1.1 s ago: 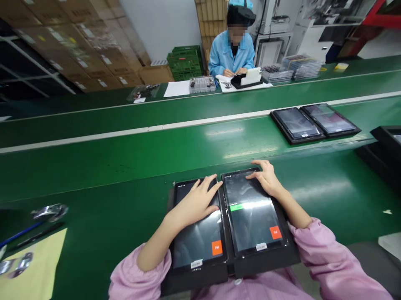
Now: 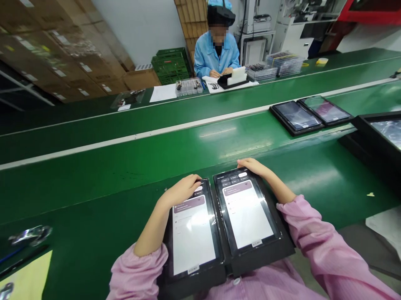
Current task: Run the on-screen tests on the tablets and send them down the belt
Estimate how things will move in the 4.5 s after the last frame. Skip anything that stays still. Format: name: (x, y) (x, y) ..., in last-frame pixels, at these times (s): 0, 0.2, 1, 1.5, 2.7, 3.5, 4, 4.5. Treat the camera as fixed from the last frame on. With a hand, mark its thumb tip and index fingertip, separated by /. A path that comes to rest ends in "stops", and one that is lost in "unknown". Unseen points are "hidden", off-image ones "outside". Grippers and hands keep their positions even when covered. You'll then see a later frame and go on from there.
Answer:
left hand: (200, 180)/(202, 182) (197, 180)/(199, 182) (197, 182)/(197, 180) (201, 201)/(203, 182) (204, 217)/(212, 182) (213, 210)/(213, 197) (212, 194)/(215, 198) (206, 192)/(214, 193)
right hand: (235, 160)/(239, 170) (237, 166)/(239, 171) (240, 172)/(238, 168) (239, 187)/(238, 172) (251, 194)/(252, 162) (257, 186)/(260, 178) (257, 186)/(262, 182) (258, 180)/(261, 179)

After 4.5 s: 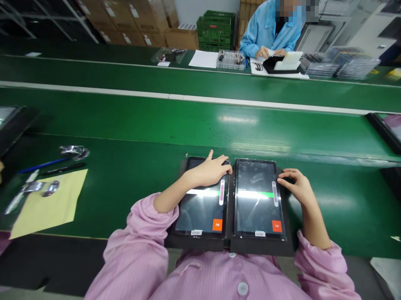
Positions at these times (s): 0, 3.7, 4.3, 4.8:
black foam tray with two tablets: (231, 202) hidden (231, 144) (232, 143)
right hand: (276, 178)/(278, 177) (305, 175)/(295, 178) (236, 168)/(238, 156) (269, 140)/(274, 134)

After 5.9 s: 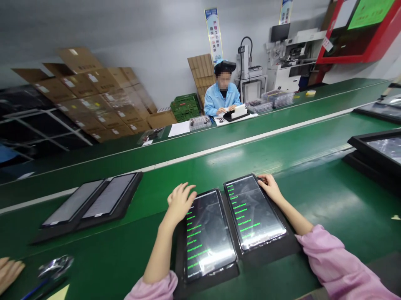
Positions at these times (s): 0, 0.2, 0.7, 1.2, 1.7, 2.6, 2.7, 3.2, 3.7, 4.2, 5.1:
black foam tray with two tablets: (231, 227) (231, 227) (231, 227) (231, 227) (225, 207) (218, 167) (219, 164) (233, 161) stops
black foam tray with two tablets: (91, 204) (91, 204) (91, 204) (91, 204) (91, 204) (111, 198) (115, 196) (122, 195) (126, 198) (171, 228) (223, 242)
left hand: (194, 191)/(195, 188) (221, 200)/(222, 193) (223, 199)/(222, 197) (236, 231)/(234, 208) (260, 282)/(272, 265) (165, 195)/(158, 193) (157, 196)/(150, 197) (156, 191)/(165, 190) (161, 195)/(165, 194) (208, 258)/(213, 254) (173, 208)/(178, 198)
right hand: (258, 181)/(256, 178) (258, 181)/(257, 180) (259, 181)/(262, 175) (258, 180)/(262, 174) (268, 177)/(270, 173) (253, 187)/(250, 177) (253, 186)/(255, 172) (260, 183)/(260, 174) (260, 182)/(260, 174) (240, 198)/(237, 193) (262, 188)/(261, 188)

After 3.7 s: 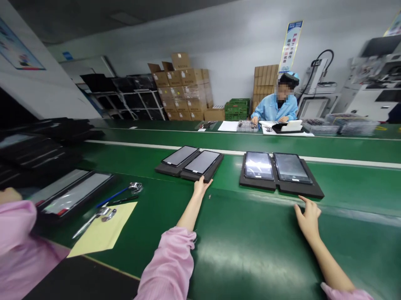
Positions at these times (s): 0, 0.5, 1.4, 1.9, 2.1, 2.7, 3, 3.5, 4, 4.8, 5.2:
black foam tray with two tablets: (190, 163) (210, 199) (246, 235) (246, 240) stops
left hand: (202, 173)/(204, 173) (222, 242)/(227, 242) (209, 187)/(213, 182) (214, 206)/(210, 181) (214, 206)/(208, 182) (203, 223)/(211, 192) (206, 218)/(210, 188) (211, 209)/(210, 186) (212, 211)/(211, 186) (236, 205)/(243, 195) (238, 207)/(240, 203)
right hand: (295, 204)/(297, 197) (269, 208)/(265, 203) (298, 211)/(294, 211) (288, 235)/(279, 238) (292, 233)/(279, 234) (273, 243)/(263, 246) (280, 241)/(267, 240) (280, 233)/(270, 232) (294, 230)/(275, 228) (297, 200)/(282, 204) (294, 203)/(282, 207)

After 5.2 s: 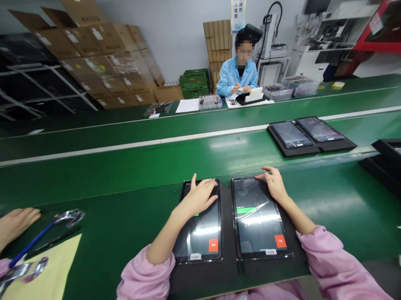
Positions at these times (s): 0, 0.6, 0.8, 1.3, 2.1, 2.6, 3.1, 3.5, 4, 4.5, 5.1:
left hand: (216, 193)/(217, 188) (210, 182)/(209, 188) (210, 176)/(209, 180) (210, 183)/(208, 185) (230, 234)/(238, 212) (224, 229)/(227, 223) (221, 216)/(224, 207) (206, 201)/(208, 181) (204, 202)/(215, 176) (210, 218)/(218, 182) (181, 197)/(188, 185)
right hand: (266, 172)/(257, 178) (265, 174)/(258, 183) (262, 169)/(254, 173) (249, 172)/(248, 178) (259, 173)/(260, 179) (256, 158)/(257, 175) (250, 180)/(254, 173) (254, 178)/(257, 170) (259, 206)/(252, 171) (254, 198)/(256, 174) (260, 197)/(258, 173)

